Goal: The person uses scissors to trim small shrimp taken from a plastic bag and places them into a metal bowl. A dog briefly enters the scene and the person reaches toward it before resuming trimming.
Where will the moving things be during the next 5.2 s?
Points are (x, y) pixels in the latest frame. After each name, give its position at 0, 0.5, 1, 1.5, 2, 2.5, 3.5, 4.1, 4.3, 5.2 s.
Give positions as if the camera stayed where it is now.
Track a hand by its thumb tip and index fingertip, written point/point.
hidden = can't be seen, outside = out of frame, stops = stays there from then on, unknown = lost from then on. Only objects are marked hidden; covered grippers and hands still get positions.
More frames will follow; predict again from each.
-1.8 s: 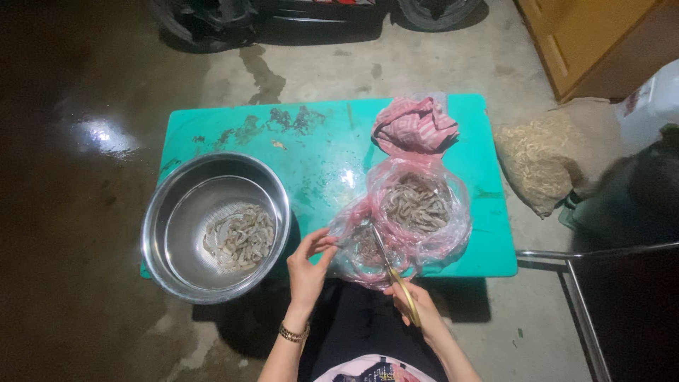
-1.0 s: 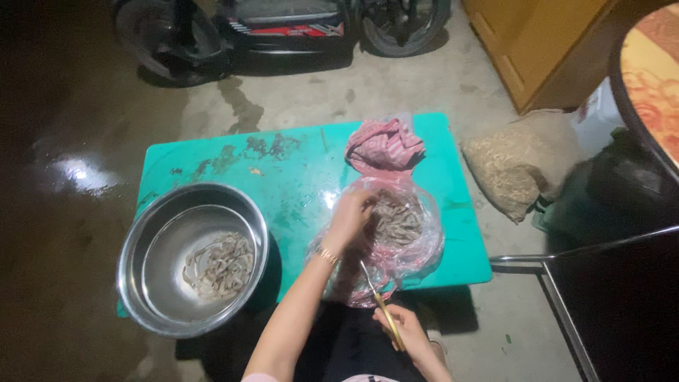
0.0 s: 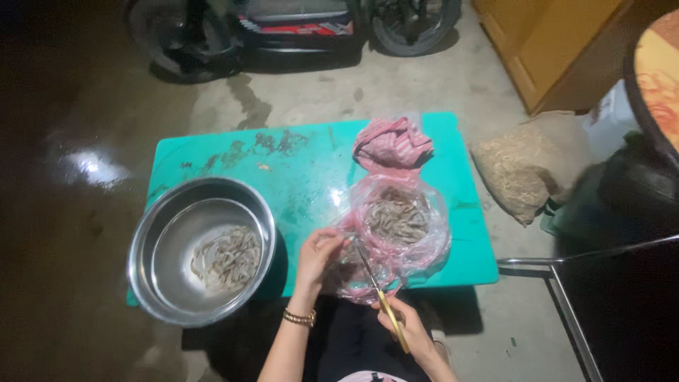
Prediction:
small grey shrimp: (349, 237) (346, 262) (332, 260) hidden hidden hidden hidden hidden hidden hidden
small grey shrimp: hidden hidden hidden hidden hidden (363, 204) (341, 253) hidden hidden hidden
left hand: (340, 240)/(338, 237) (343, 265)/(343, 258) (326, 261)/(326, 255) (335, 231)/(334, 222) (376, 212)/(370, 210) (358, 208)/(357, 200) (337, 259)/(336, 252) (363, 219)/(365, 211) (367, 200)/(368, 198) (358, 217)/(357, 210)
right hand: (380, 318)/(375, 308) (375, 315)/(370, 314) (382, 304)/(374, 308) (378, 310)/(374, 315) (381, 312)/(377, 318) (389, 308)/(382, 306) (383, 302)/(374, 309) (384, 307)/(377, 314) (388, 309)/(381, 317) (395, 308)/(384, 304)

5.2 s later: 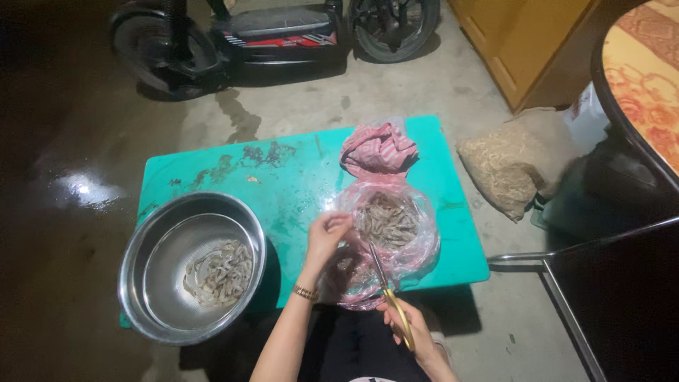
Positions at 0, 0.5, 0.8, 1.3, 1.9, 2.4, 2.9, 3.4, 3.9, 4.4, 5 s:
small grey shrimp: (354, 220) (353, 264) (347, 264) hidden hidden hidden hidden hidden hidden hidden hidden
small grey shrimp: hidden hidden hidden hidden hidden (350, 228) (352, 262) (325, 254) hidden hidden hidden
left hand: (349, 223)/(348, 216) (347, 266)/(349, 261) (343, 266)/(345, 262) (256, 254)/(250, 245) (367, 200)/(360, 200) (345, 229)/(344, 226) (349, 263)/(350, 259) (320, 260)/(318, 252) (335, 239)/(332, 231) (369, 227)/(365, 217) (352, 222)/(355, 212)
right hand: (391, 311)/(381, 308) (376, 318)/(371, 310) (377, 314)/(373, 318) (381, 310)/(375, 314) (386, 314)/(381, 321) (388, 315)/(380, 310) (377, 316)/(374, 311) (382, 308)/(376, 312) (379, 311)/(374, 317) (382, 315)/(378, 322) (387, 316)/(379, 314)

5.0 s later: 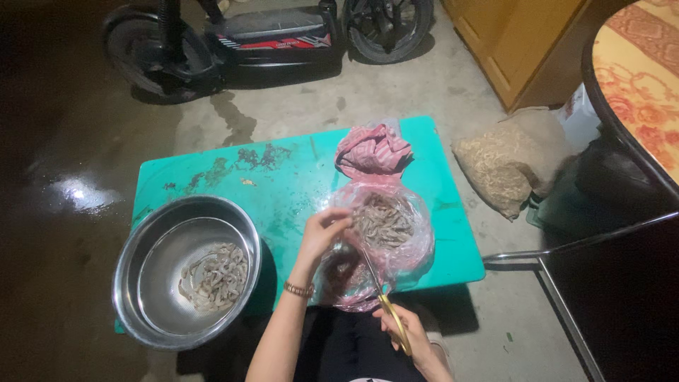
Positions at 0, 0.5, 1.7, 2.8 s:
gold-handled scissors: (383, 298) (369, 303) (375, 295) (379, 301)
small grey shrimp: (354, 216) (342, 266) hidden hidden
left hand: (348, 223)/(351, 214) (337, 271)/(339, 264) (245, 262)/(235, 248) (358, 211)/(357, 205)
right hand: (384, 317)/(377, 315) (368, 324)/(362, 315) (377, 310)/(372, 315) (377, 318)/(379, 322)

